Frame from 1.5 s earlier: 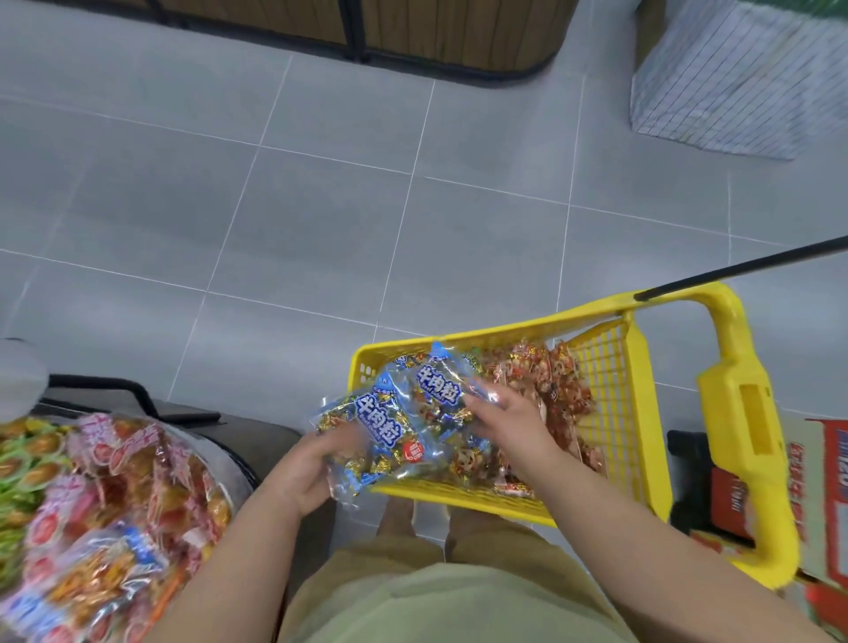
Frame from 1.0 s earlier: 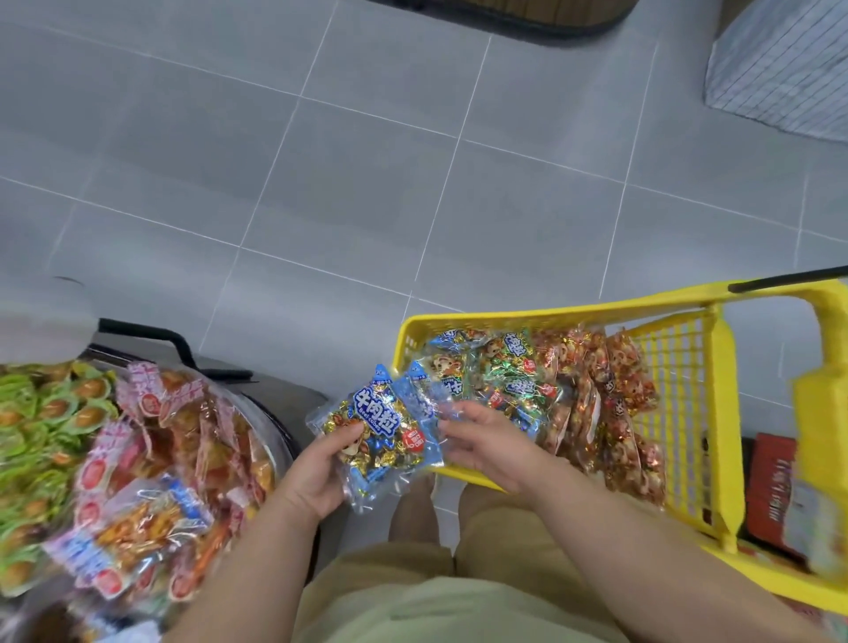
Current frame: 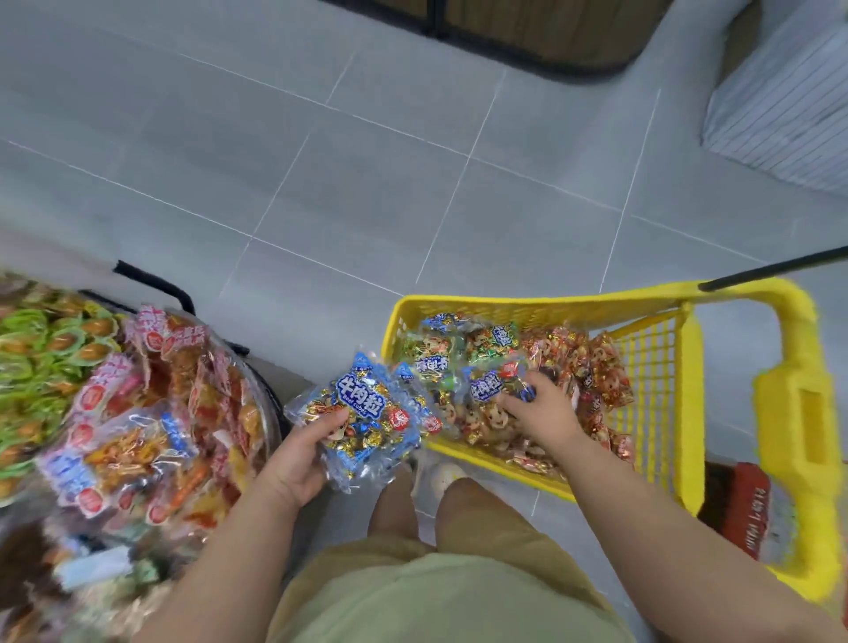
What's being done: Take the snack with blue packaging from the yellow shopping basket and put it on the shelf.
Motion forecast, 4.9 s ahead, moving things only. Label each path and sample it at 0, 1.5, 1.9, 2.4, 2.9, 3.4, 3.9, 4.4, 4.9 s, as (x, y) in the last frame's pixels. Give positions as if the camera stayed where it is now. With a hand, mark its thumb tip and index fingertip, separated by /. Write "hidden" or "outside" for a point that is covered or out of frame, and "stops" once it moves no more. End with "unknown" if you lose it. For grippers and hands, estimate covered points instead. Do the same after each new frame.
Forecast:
blue snack packet: (355, 419) outside outside outside hidden hidden hidden hidden hidden
blue snack packet: (416, 404) outside outside outside hidden outside outside outside outside
blue snack packet: (493, 392) hidden hidden outside hidden hidden hidden hidden hidden
left hand: (351, 415)/(367, 412) outside outside unknown
right hand: (495, 391)/(519, 373) outside outside outside outside outside outside outside outside

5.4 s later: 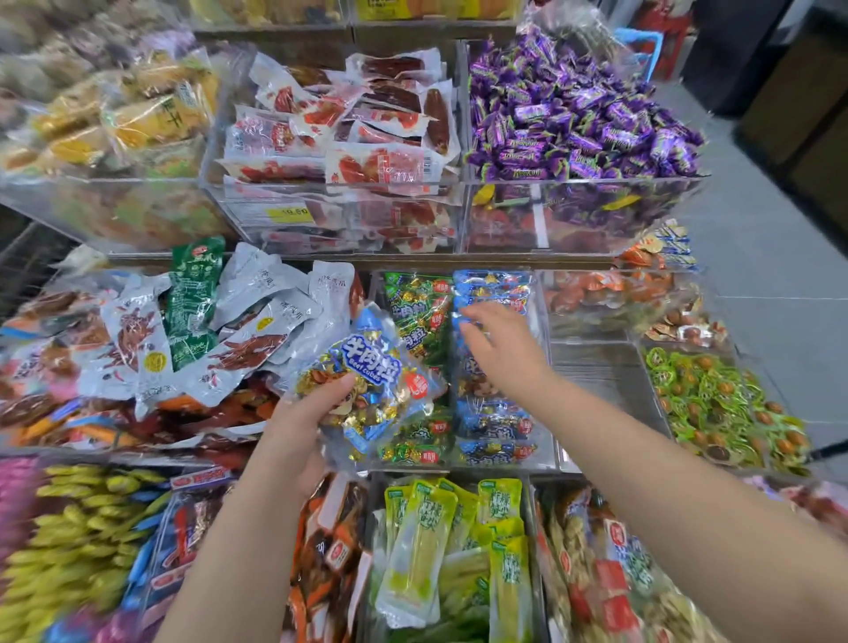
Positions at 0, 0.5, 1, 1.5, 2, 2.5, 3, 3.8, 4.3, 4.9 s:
blue snack packet: (366, 382) (478, 355) (475, 372) (478, 378) hidden hidden hidden hidden hidden hidden
blue snack packet: hidden (376, 390) (366, 376) (411, 395) (492, 372) (500, 368) (494, 385) (504, 382) (488, 384) (495, 383)
left hand: (356, 383)/(362, 373) (353, 345)/(329, 363) (338, 375)/(331, 378) (401, 420)/(384, 381) (484, 382)/(452, 358) (515, 395)/(451, 326) (511, 392)/(442, 324) (503, 371)/(492, 395) (485, 388)/(478, 371) (515, 400)/(445, 339)
right hand: (455, 328)/(459, 307) (496, 354)/(505, 320) (501, 372)/(480, 317) (470, 390)/(459, 326) (548, 387)/(568, 349) (547, 364)/(548, 352) (548, 360)/(545, 350) (468, 435)/(512, 382) (518, 396)/(527, 368) (539, 385)/(556, 361)

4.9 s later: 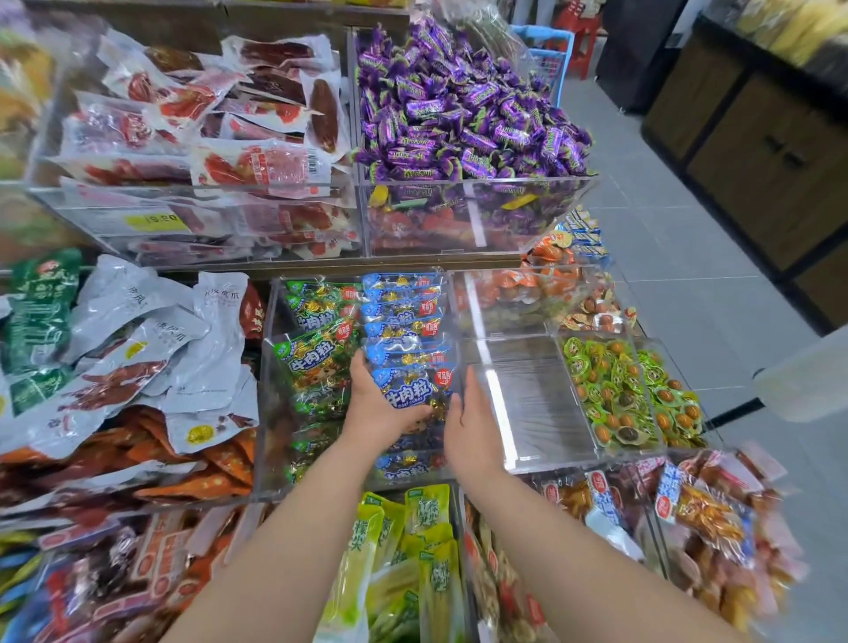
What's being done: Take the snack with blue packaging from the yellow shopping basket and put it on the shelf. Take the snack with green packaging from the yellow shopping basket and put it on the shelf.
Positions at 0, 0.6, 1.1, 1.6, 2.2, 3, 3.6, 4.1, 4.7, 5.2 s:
left hand: (432, 407)/(359, 347) (434, 413)/(363, 349) (418, 455)/(425, 458) outside outside outside outside outside outside outside
right hand: (453, 391)/(471, 363) (454, 389)/(471, 359) (554, 512)/(545, 495) outside outside outside outside outside outside outside

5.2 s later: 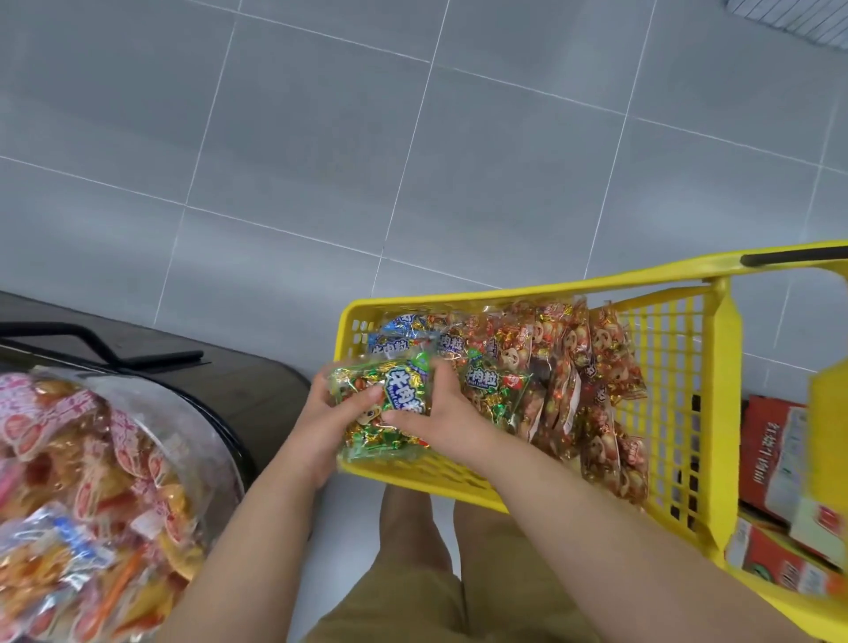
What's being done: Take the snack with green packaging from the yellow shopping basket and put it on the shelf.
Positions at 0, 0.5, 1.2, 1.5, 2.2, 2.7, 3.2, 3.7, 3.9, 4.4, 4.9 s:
green snack packet: (388, 404) (340, 431) (228, 568) outside outside hidden hidden hidden hidden hidden hidden
green snack packet: (488, 388) (480, 389) (454, 417) (359, 550) outside outside outside outside outside stops
left hand: (378, 393)/(361, 367) (333, 414)/(315, 397) (246, 463)/(218, 467) outside outside outside outside outside outside outside outside
right hand: (381, 411)/(419, 354) (497, 401)/(503, 371) (454, 436)/(502, 372) (359, 578)/(395, 463) outside outside outside outside outside outside outside

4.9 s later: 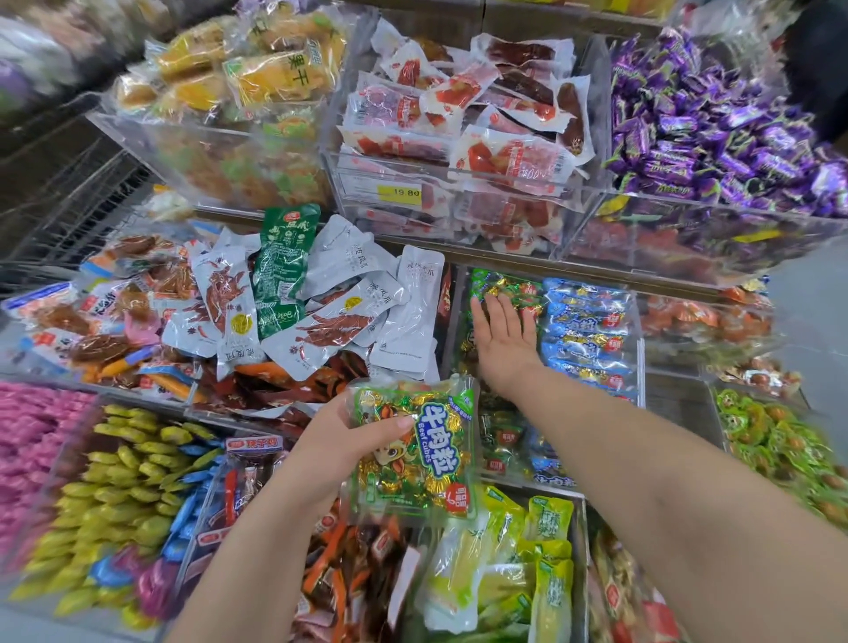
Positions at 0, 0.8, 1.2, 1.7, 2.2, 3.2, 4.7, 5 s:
green snack packet: hidden hidden (383, 409) (384, 406) (389, 399) (489, 370) (480, 375) (480, 375)
green snack packet: (412, 447) hidden (523, 393) (496, 365) (505, 350) (505, 350) hidden hidden
left hand: (414, 427)/(401, 398) (430, 390)/(391, 386) (360, 362)/(347, 357) (368, 373)/(361, 374) (372, 365)/(359, 370) (460, 381)/(411, 309) (450, 387)/(438, 349) (557, 484)/(569, 475)
right hand: (501, 354)/(480, 294) (435, 436)/(463, 394) (519, 355)/(512, 315) (494, 381)/(479, 304) (476, 384)/(477, 300) (513, 384)/(508, 345) (483, 396)/(493, 325) (625, 521)/(612, 489)

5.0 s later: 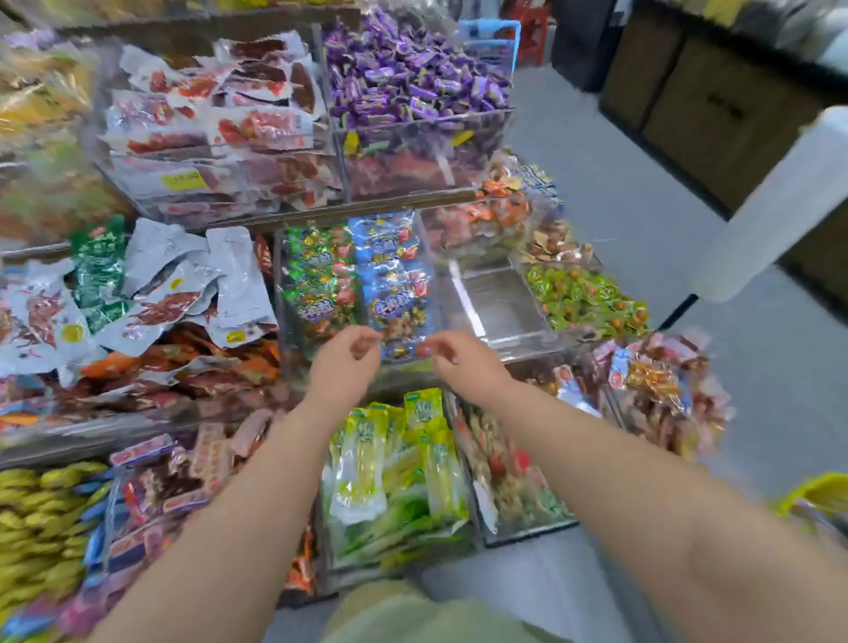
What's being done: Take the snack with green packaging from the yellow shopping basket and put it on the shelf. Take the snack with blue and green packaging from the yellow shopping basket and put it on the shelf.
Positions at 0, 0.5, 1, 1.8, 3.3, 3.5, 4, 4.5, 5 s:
green snack packet: hidden hidden (818, 560) (818, 560) (799, 489) (790, 479) (831, 496) (787, 450) (770, 447)
blue snack packet: hidden hidden (828, 537) (828, 537) (811, 544) (814, 551) outside (775, 491) (765, 491)
green snack packet: hidden hidden hidden hidden hidden outside outside (844, 527) (830, 535)
left hand: (371, 350)/(376, 339) (590, 611)/(603, 623) (717, 596)/(728, 613) (801, 512)/(796, 516) (783, 483)/(786, 478) (774, 475)/(774, 471) (833, 481)/(828, 494) (797, 480)/(788, 472) (794, 481)/(769, 474)
right hand: (430, 358)/(421, 344) outside outside outside (836, 546)/outside (845, 549)/outside outside (837, 552)/(842, 565) (817, 532)/(824, 571)

